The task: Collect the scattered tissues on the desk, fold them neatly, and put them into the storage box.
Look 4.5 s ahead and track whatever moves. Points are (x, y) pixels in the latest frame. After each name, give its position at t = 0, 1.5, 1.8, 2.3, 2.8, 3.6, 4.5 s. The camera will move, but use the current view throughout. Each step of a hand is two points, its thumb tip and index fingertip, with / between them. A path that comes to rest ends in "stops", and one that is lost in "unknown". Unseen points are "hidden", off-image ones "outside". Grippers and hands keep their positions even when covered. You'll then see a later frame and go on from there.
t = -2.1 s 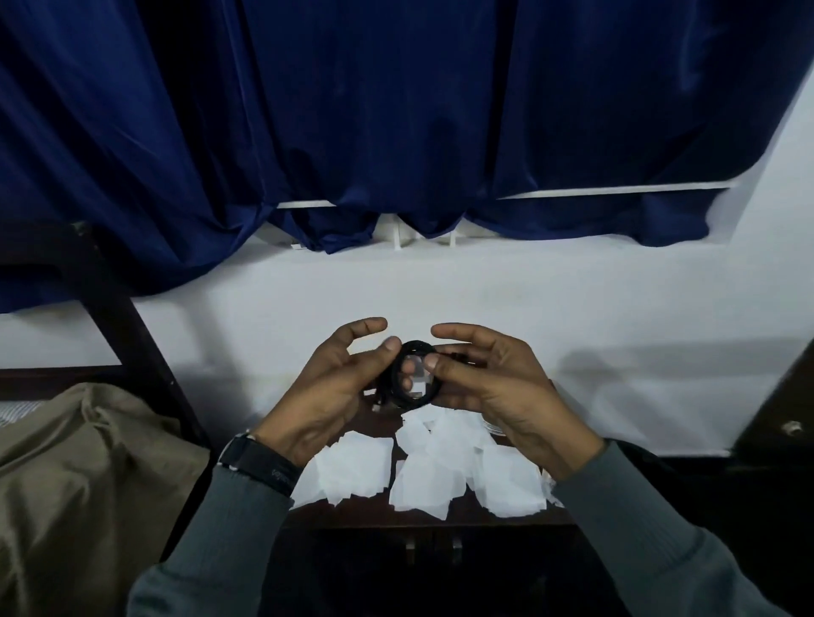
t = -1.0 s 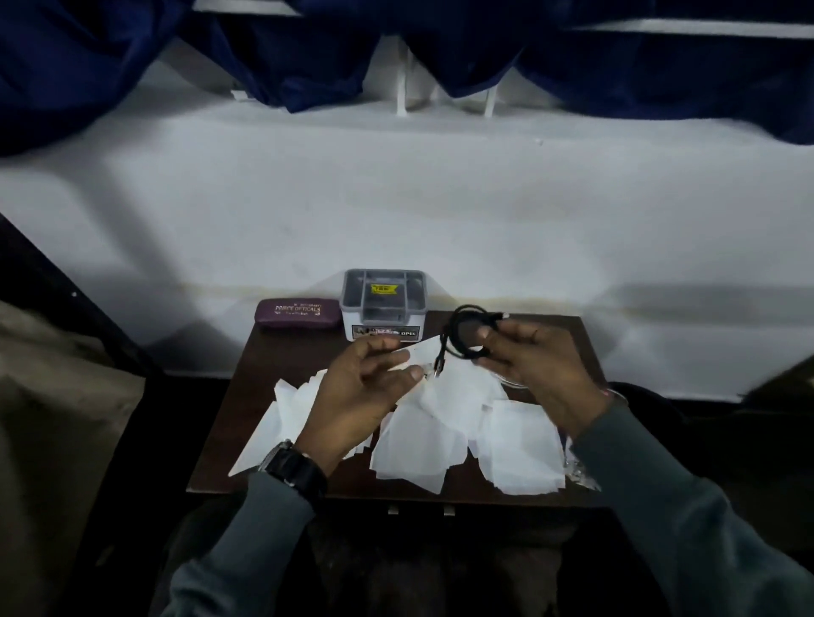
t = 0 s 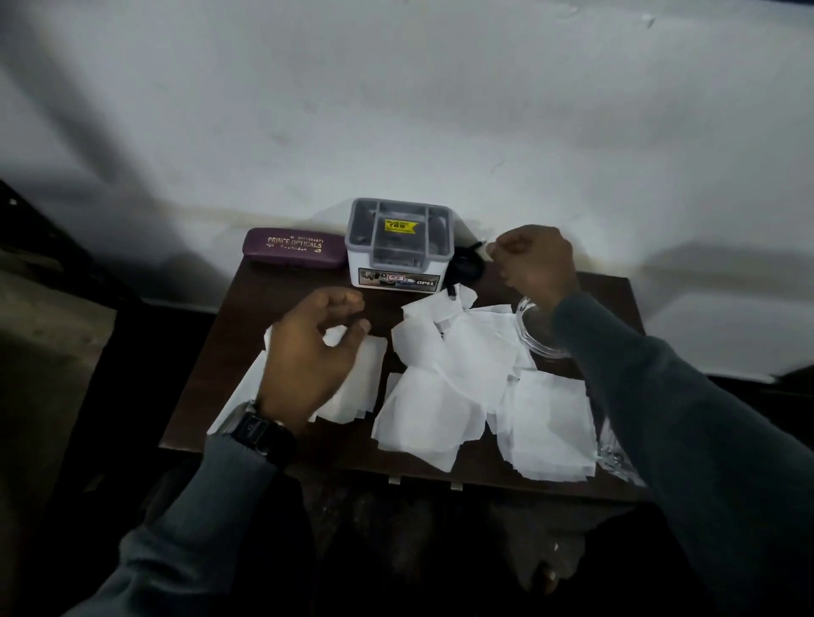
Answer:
stack of white tissues: (355, 378) (331, 377) (330, 379) (325, 321) (247, 387) (131, 367) (166, 382)
white tissue: (277, 364) (277, 364) (277, 364) (277, 364) (277, 364) (277, 364) (297, 362)
left hand: (361, 326)/(356, 302) (308, 366)/(279, 334) (319, 362)/(286, 328) (303, 319)/(268, 265) (265, 348)/(326, 335) (22, 336)/(177, 299) (73, 347)/(195, 306)
right hand: (493, 250)/(497, 251) (363, 343)/(363, 318) (347, 332)/(347, 316) (372, 286)/(329, 307) (261, 367)/(257, 339) (325, 353)/(348, 331) (342, 342)/(342, 365)

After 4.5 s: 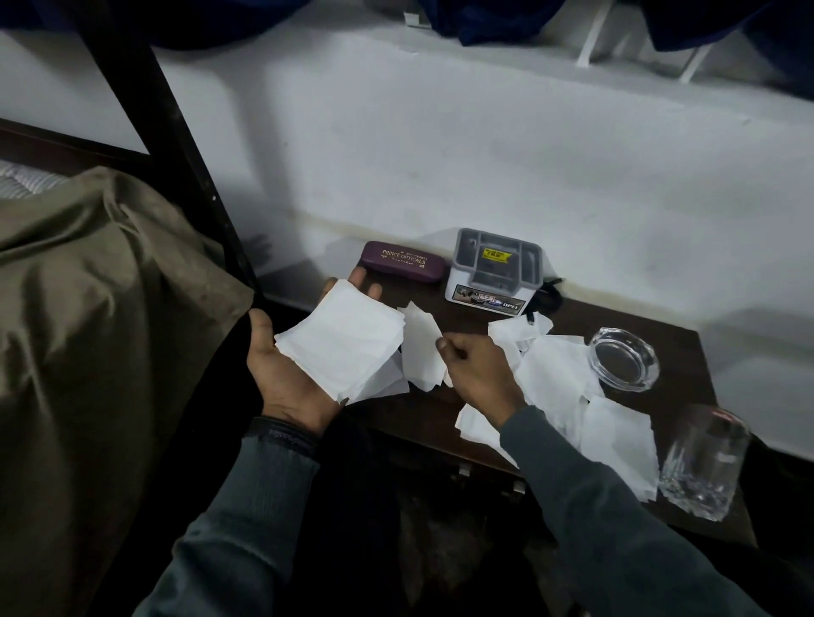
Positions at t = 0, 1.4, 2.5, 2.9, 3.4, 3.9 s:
stack of white tissues: (343, 338) (328, 349) (340, 360) (340, 361) (348, 359) (351, 359)
white tissue: (421, 346) (437, 339) (351, 345) (353, 344) (361, 342) (364, 341)
left hand: (272, 305)/(344, 292) (251, 315)/(326, 298) (286, 313)/(338, 315) (288, 315)/(364, 306) (279, 317)/(354, 304) (281, 316)/(357, 304)
right hand: (443, 341)/(439, 361) (454, 315)/(458, 335) (351, 333)/(366, 294) (361, 327)/(368, 302) (396, 342)/(401, 307) (390, 340)/(391, 313)

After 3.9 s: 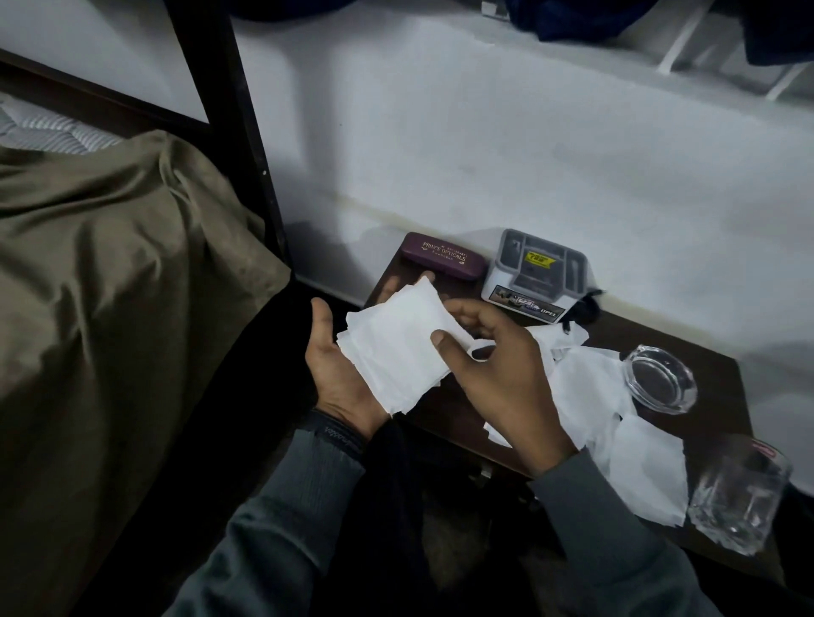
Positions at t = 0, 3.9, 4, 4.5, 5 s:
white tissue: (412, 332) (397, 325) (396, 337) (408, 342) (402, 345)
right hand: (438, 334)/(442, 307) (428, 302)/(430, 293) (425, 313)/(427, 306) (437, 311)/(437, 303) (428, 308)/(430, 304)

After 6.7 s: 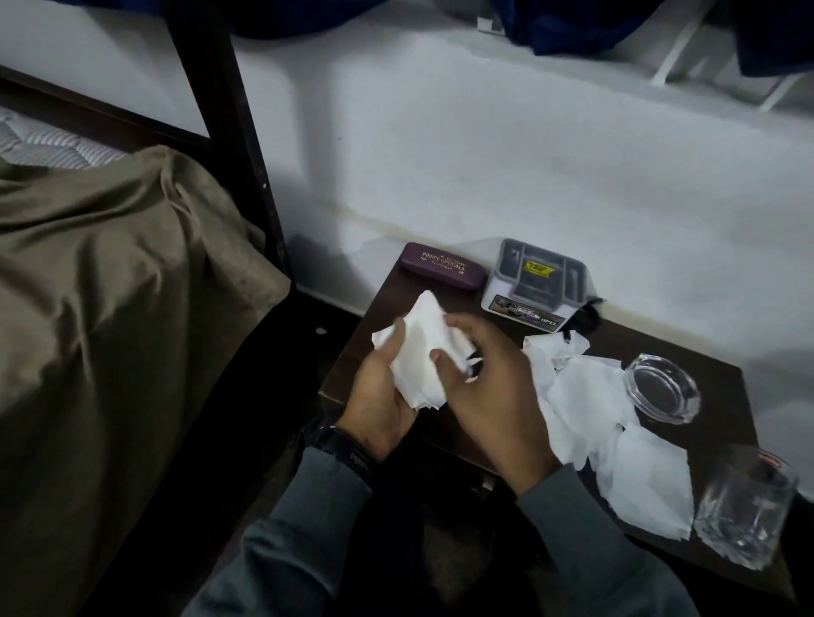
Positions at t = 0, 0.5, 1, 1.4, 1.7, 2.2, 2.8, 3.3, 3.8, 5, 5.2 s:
stack of white tissues: (424, 351) (432, 368) (483, 350) (600, 271) (599, 261) (581, 277) stops
white tissue: hidden hidden hidden hidden hidden (430, 379) (408, 378) (421, 363) (419, 359) (450, 331) (453, 330)
left hand: (408, 322)/(438, 328) (434, 352)/(458, 318) (480, 375)/(461, 331) (474, 347)/(459, 316) (471, 340)/(454, 308) (429, 327)/(418, 305) (391, 351)/(386, 333) (431, 388)/(417, 346) (403, 373)/(401, 350) (441, 344)/(419, 310) (441, 345)/(423, 312)
right hand: (438, 355)/(444, 314) (448, 358)/(483, 312) (488, 354)/(505, 315) (615, 279)/(644, 250) (616, 271)/(655, 235) (581, 287)/(630, 271) (428, 377)/(412, 371) (464, 341)/(456, 348) (447, 361)/(443, 365) (441, 322)/(471, 310) (452, 326)/(454, 332)

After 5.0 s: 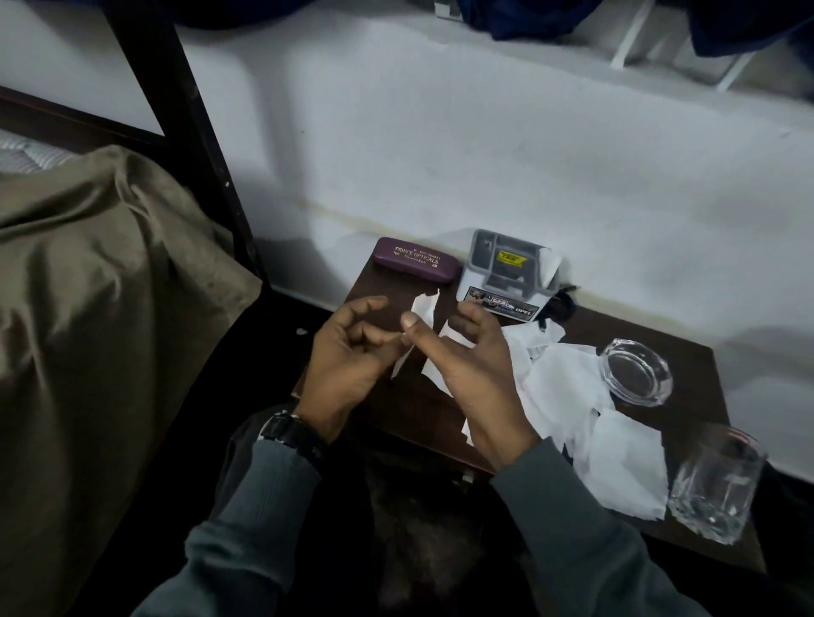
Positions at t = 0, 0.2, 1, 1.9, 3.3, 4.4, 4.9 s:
white tissue: (417, 326) (421, 324) (404, 329) (365, 322) (409, 351) (423, 361) (433, 361)
white tissue: (439, 365) (439, 365) (439, 365) (440, 341) (426, 339) (437, 340) (448, 344)
left hand: (411, 339)/(388, 305) (411, 340)/(392, 307) (328, 296)/(420, 296) (303, 297)/(385, 285) (365, 291)/(448, 309) (385, 289)/(459, 314) (387, 288)/(475, 321)
right hand: (406, 317)/(440, 304) (420, 321)/(423, 326) (431, 329)/(434, 331) (441, 364)/(437, 367) (466, 313)/(451, 286) (459, 331)/(474, 291) (468, 337)/(471, 294)

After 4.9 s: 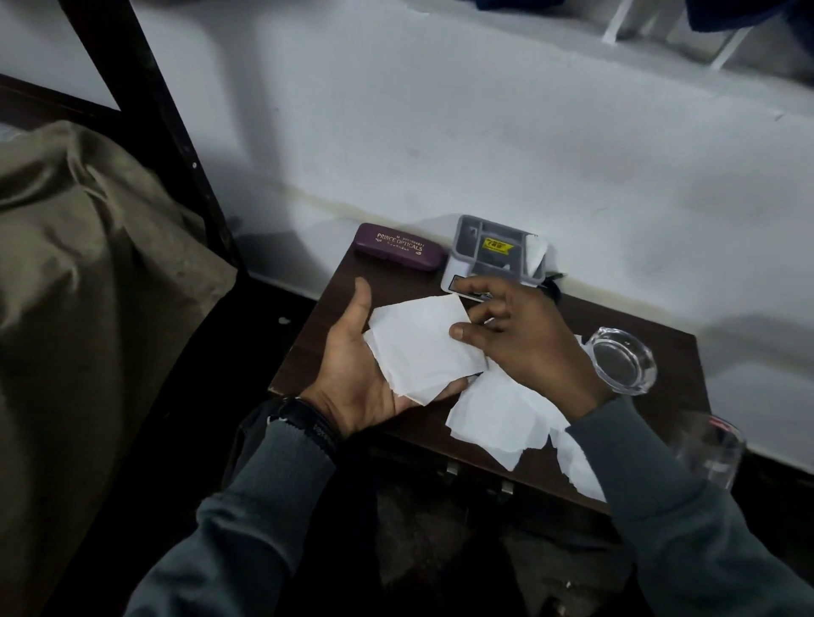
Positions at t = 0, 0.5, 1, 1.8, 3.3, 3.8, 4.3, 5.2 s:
white tissue: (415, 355) (432, 326) (430, 327) (394, 326) (398, 338) (406, 343) hidden hidden
stack of white tissues: (500, 419) (500, 419) (500, 419) (500, 419) (503, 309) (500, 304) (408, 325) (418, 329)
left hand: (365, 278)/(459, 311) (428, 328)/(427, 313) (420, 305)/(420, 301) (338, 274)/(415, 289) (357, 286)/(405, 298) (363, 284)/(418, 303) (364, 279)/(439, 307) (406, 317)/(435, 302)
right hand: (451, 329)/(455, 283) (462, 317)/(467, 302) (456, 319)/(455, 310) (485, 364)/(496, 348) (533, 307)/(535, 298) (535, 297)/(530, 285) (400, 378)/(390, 353) (487, 275)/(488, 276)

